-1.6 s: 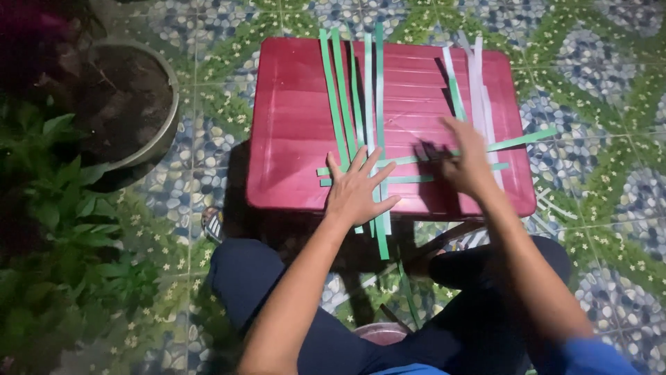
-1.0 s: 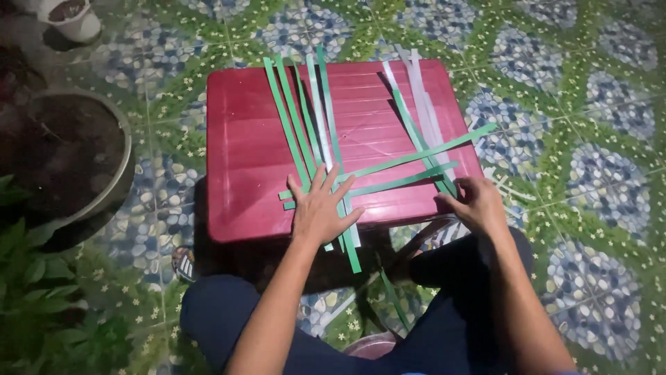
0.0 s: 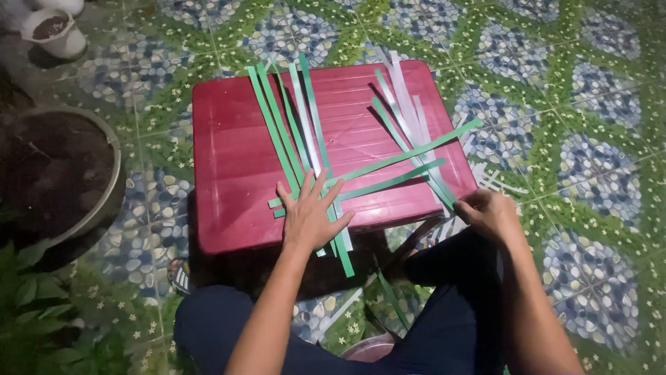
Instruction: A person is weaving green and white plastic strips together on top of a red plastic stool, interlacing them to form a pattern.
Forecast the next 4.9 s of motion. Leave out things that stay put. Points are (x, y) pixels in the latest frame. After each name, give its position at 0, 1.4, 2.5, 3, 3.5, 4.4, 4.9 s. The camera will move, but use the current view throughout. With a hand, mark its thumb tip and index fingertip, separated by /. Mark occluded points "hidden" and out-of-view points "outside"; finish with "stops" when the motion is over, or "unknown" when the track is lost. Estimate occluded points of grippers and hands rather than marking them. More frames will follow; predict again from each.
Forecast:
dark green plastic strip: (416, 148) (537, 199) (362, 168) (415, 153) (410, 128) (396, 161) (393, 155)
green plastic strip: (410, 152) (380, 164) stops
right hand: (452, 205)/(458, 203) (615, 129)/(605, 126) (340, 123)/(337, 112) (332, 116)/(331, 104) (322, 128)/(317, 121) (332, 156)/(323, 139) (330, 154)/(317, 139)

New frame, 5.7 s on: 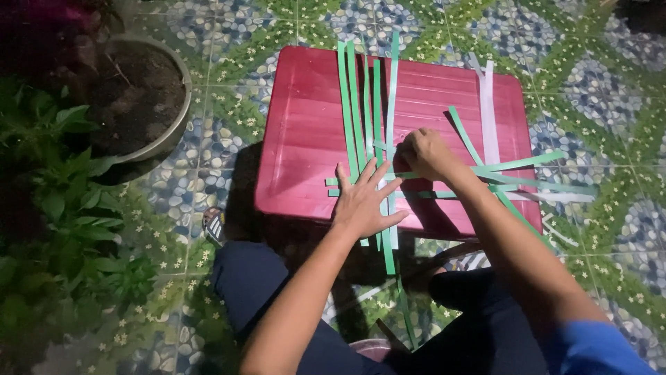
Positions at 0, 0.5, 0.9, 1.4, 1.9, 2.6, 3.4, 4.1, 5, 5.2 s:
dark green plastic strip: (484, 174) (480, 187) (487, 177) (492, 165) (473, 158) (470, 157) (467, 166) (453, 165) stops
left hand: (407, 214)/(401, 182) (408, 213)/(401, 183) (407, 214)/(403, 180) (406, 214)/(401, 182) (406, 213)/(401, 181) (405, 214)/(402, 182) (406, 216)/(394, 188) (381, 224)/(374, 215) (371, 219)/(394, 181) (370, 217)/(394, 180)
right hand: (405, 156)/(408, 147) (408, 154)/(413, 150) (407, 145)/(404, 143) (399, 154)/(397, 142) (399, 147)/(397, 138) (403, 150)/(399, 144) (396, 172)/(393, 158) (362, 149)/(347, 136) (357, 147)/(358, 141) (353, 148)/(355, 140)

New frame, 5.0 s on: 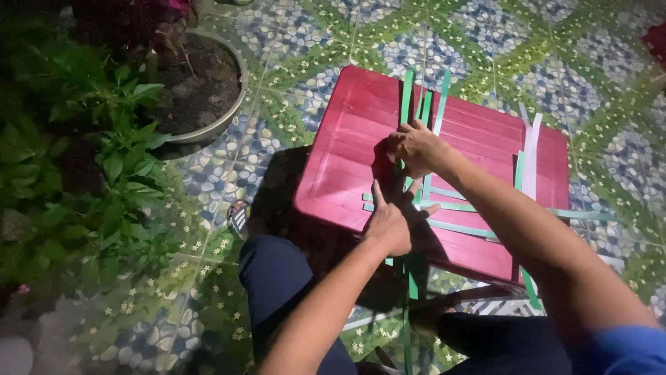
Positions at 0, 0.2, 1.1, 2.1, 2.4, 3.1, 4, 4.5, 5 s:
dark green plastic strip: (497, 203) (497, 203) (497, 203) (497, 203) (497, 203) (497, 203) (497, 203) (497, 203) (484, 196)
left hand: (405, 240)/(434, 209) (405, 238)/(435, 207) (406, 242)/(405, 232) (408, 247)/(403, 236) (409, 245)/(405, 232) (435, 236)/(433, 207) (414, 244)/(427, 216) (431, 244)/(421, 222) (438, 245)/(436, 208)
right hand: (403, 169)/(403, 164) (399, 170)/(401, 162) (409, 155)/(404, 140) (405, 175)/(386, 137) (405, 166)/(389, 129) (379, 149)/(397, 136) (403, 132)/(406, 128) (420, 146)/(423, 133) (474, 198)/(471, 191)

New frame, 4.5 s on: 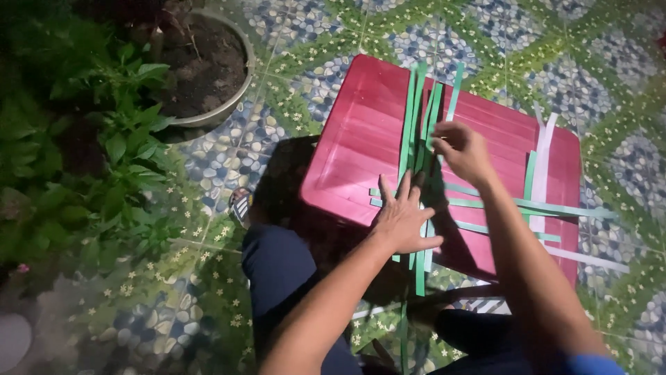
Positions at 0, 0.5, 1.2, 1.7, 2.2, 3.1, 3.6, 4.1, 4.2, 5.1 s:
dark green plastic strip: (510, 201) (496, 195) (500, 198) (496, 199) (496, 199) (500, 204) (507, 209) (502, 201) (498, 201) (496, 200)
left hand: (440, 241)/(429, 218) (447, 242)/(446, 204) (448, 242)/(447, 203) (447, 242)/(446, 205) (446, 240)/(444, 199) (447, 234)/(435, 188) (448, 233)/(433, 184) (440, 233)/(426, 180) stops
right hand: (433, 140)/(437, 127) (483, 196)/(480, 189) (446, 190)/(443, 184) (455, 193)/(458, 182) (447, 195)/(443, 188) (442, 188)/(438, 186) (441, 187)/(437, 186) (425, 184)/(425, 174) (440, 193)/(442, 178) (449, 191)/(451, 184)

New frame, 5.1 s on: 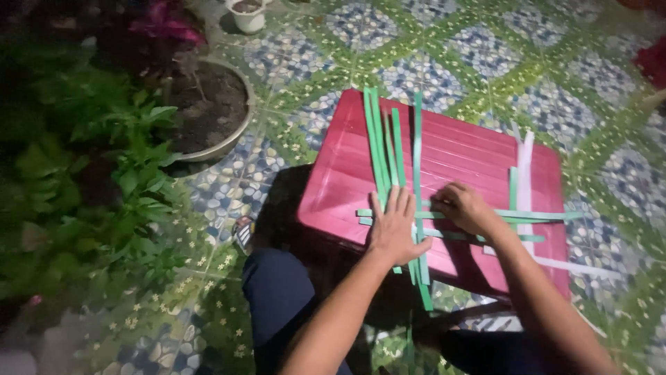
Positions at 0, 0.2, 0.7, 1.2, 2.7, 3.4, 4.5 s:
dark green plastic strip: (475, 210) (473, 211) (471, 198) (467, 195) (461, 202) (451, 201) (448, 200)
left hand: (432, 241)/(414, 194) (430, 240)/(413, 196) (431, 239)/(414, 195) (429, 238)/(413, 194) (442, 246)/(409, 193) (441, 251)/(407, 193) (438, 256)/(413, 197)
right hand: (435, 207)/(436, 199) (440, 208)/(439, 201) (436, 203)/(432, 194) (429, 203)/(423, 196) (414, 197)/(415, 197) (425, 238)/(416, 199) (429, 228)/(419, 203)

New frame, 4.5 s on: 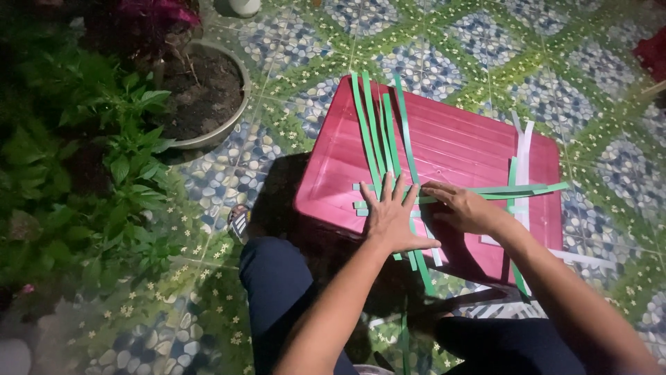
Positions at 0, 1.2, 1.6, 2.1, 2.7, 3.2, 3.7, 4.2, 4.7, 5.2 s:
dark green plastic strip: (452, 190) (447, 183) (449, 180) (447, 178) (444, 168) (444, 161) (441, 162) (442, 162) (447, 179) (448, 186)
left hand: (442, 245)/(417, 186) (442, 245)/(414, 185) (436, 240)/(408, 188) (426, 236)/(407, 186) (427, 233)/(415, 186) (434, 239)/(412, 205) (436, 239)/(413, 206) (440, 240)/(417, 196) stops
right hand: (432, 217)/(422, 192) (431, 204)/(423, 185) (421, 202)/(408, 181) (371, 197)/(377, 180) (369, 197)/(376, 184) (415, 184)/(406, 176) (410, 184)/(406, 174) (422, 182)/(414, 171) (420, 190)/(411, 181) (417, 190)/(412, 185)

